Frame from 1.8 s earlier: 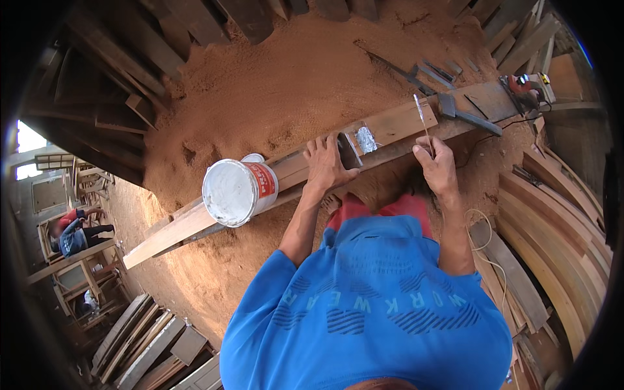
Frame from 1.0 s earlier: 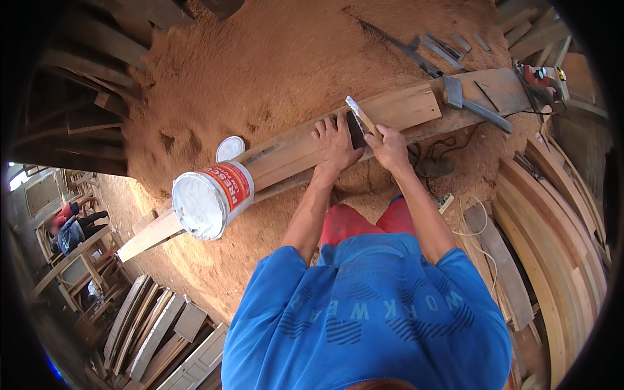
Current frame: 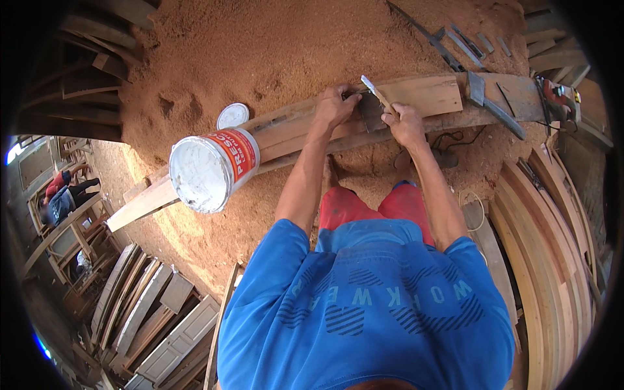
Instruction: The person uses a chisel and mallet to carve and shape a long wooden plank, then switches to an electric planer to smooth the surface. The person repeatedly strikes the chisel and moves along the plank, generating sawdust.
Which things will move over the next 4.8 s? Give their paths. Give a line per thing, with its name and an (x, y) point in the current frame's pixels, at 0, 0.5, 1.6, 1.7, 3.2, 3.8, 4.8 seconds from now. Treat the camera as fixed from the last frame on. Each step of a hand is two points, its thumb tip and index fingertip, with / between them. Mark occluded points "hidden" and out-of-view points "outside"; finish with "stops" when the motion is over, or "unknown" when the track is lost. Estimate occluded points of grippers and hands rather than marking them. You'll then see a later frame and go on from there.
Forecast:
white plastic glue bucket with red label: (215, 169) (215, 169) (215, 169) (215, 169) (202, 192) (219, 193) (189, 193)
round white bucket lid: (233, 116) (233, 116) (233, 116) (233, 116) (233, 116) (230, 121) (181, 191)
wooden glue spreader stick with white tip: (379, 97) (396, 90) (394, 110) (378, 95) (245, 106) (246, 102) (200, 126)
left hand: (357, 95)/(355, 88) (360, 99)/(355, 91) (364, 100)/(347, 87) (355, 123)/(342, 110) (178, 221)/(177, 221) (179, 228)/(179, 227) (174, 205)/(177, 187)
right hand: (383, 116)/(390, 116) (393, 112)/(398, 113) (385, 124)/(398, 127) (371, 116)/(385, 120) (253, 112)/(260, 106) (245, 117)/(256, 111) (208, 150)/(214, 142)

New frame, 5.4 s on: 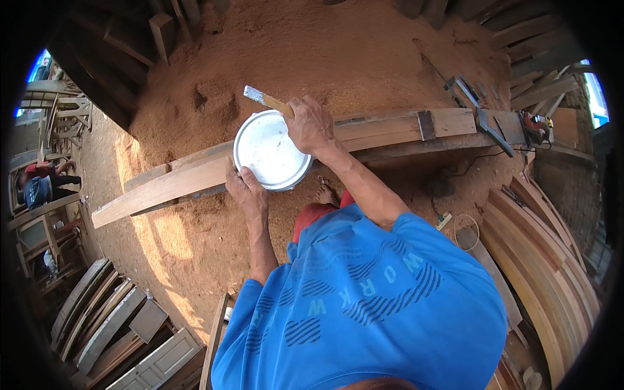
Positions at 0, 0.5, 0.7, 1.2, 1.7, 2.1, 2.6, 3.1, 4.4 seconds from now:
white plastic glue bucket with red label: (274, 156) (273, 155) (276, 157) (282, 163) (269, 152) (272, 151) (269, 155) (282, 161) (430, 241)
round white bucket lid: (272, 149) (272, 149) (275, 151) (282, 155) (267, 144) (271, 144) (273, 147) (284, 141) (429, 241)
wooden glue spreader stick with white tip: (270, 101) (280, 93) (288, 91) (379, 105) (297, 144) (275, 150) (271, 159) (260, 155) (433, 240)
left hand: (242, 167)/(235, 157) (233, 160)/(209, 154) (240, 144)/(207, 129) (273, 103)/(222, 65) (236, 100)/(224, 102) (235, 120)/(233, 127) (233, 114)/(222, 118) (250, 121)/(243, 111) (353, 136)/(350, 100)
right hand: (286, 115)/(294, 111) (284, 112)/(294, 104) (290, 110)/(303, 95) (370, 120)/(376, 114) (315, 152)/(310, 125) (295, 174)/(285, 146) (293, 178)/(279, 151) (258, 154)/(252, 155) (429, 247)/(424, 251)

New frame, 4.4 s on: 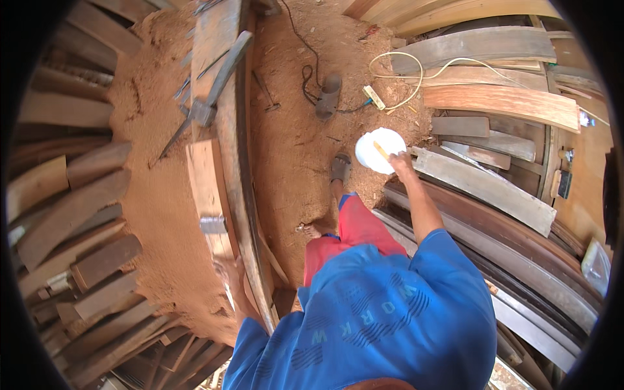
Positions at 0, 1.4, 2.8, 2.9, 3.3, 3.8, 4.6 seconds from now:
white plastic glue bucket with red label: (381, 152) (413, 129) stops
round white bucket lid: (382, 150) (429, 124) stops
wooden glue spreader stick with white tip: (381, 150) (428, 130) stops
small dark wooden block: (213, 225) (213, 225) (221, 223) (219, 222) (219, 221) (222, 215) (223, 215)
dark gray mallet: (213, 97) (213, 97) (230, 113) (234, 129) (229, 216) (222, 212) (213, 210)
left hand: (241, 258)/(212, 258) (249, 260)/(219, 258) (224, 224)/(216, 217) (221, 220)/(214, 212) (213, 214)/(213, 209) (217, 208)/(216, 205) (215, 205)/(216, 204)
right hand: (389, 154)/(395, 157) (265, 173)/(269, 171) (250, 125)/(257, 106) (255, 152)/(263, 133) (245, 229)/(247, 216) (241, 220)/(242, 210) (231, 221)/(234, 210)

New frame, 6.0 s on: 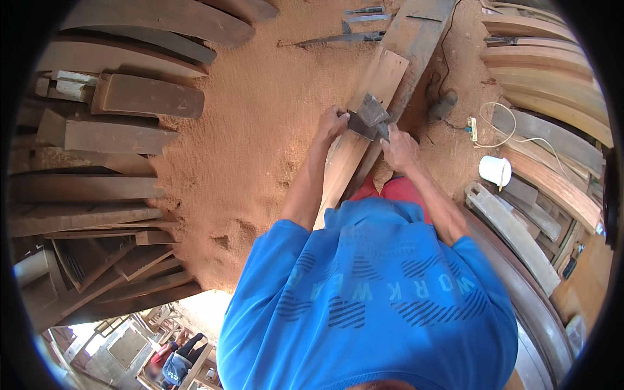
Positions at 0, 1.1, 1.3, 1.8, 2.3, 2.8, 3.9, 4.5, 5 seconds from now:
dark gray mallet: (377, 118) (385, 124) (377, 129) (371, 129) (368, 129) (369, 126) (376, 133) (374, 129) (369, 131)
left hand: (348, 119)/(345, 119) (349, 124)/(348, 119) (347, 124)/(348, 119) (345, 124)/(350, 117) (346, 125)/(349, 118) (346, 124)/(348, 118) (346, 124)/(348, 118) (346, 125)/(348, 119) (342, 130)/(350, 119)
right hand: (385, 141)/(391, 134) (389, 146)/(396, 139) (385, 147)/(392, 140) (378, 146)/(386, 139) (380, 146)/(387, 140) (379, 144)/(385, 138) (385, 150)/(392, 143) (378, 148)/(386, 140) (376, 151)/(383, 144)

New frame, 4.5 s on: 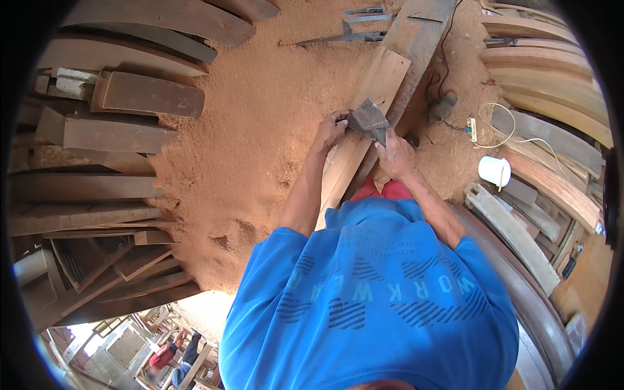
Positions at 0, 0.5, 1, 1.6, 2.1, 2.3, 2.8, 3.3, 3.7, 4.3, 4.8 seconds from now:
dark gray mallet: (375, 125) (371, 127) (374, 127) (370, 122) (373, 120) (373, 110) (374, 126) (372, 119) (378, 125) stops

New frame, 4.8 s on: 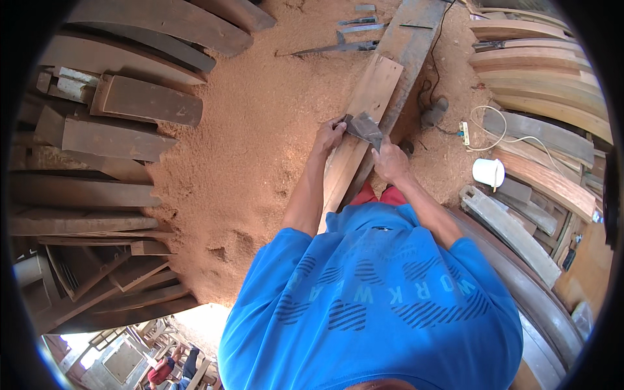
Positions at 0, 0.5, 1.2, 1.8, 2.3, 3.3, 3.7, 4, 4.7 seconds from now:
small dark wooden block: (354, 127) (358, 128) (355, 131) (341, 135) (361, 132) (356, 129) stops
dark gray mallet: (370, 132) (420, 152) (412, 203) (408, 200) (423, 186) (378, 130) (379, 133) (384, 130) (430, 143)
left hand: (345, 124)/(345, 119) (365, 137)/(337, 112) (330, 117)/(305, 115) (310, 116)/(298, 115) (336, 118)/(320, 115) (332, 100)/(338, 109) (329, 102)/(333, 108) (334, 146)/(320, 140) (349, 167)/(345, 154)
right hand: (375, 153)/(383, 145) (410, 165)/(412, 169) (407, 204)/(406, 208) (404, 202)/(403, 207) (418, 192)/(420, 194) (383, 147)/(391, 141) (381, 151)/(391, 142) (382, 147)/(395, 139) (418, 164)/(421, 160)

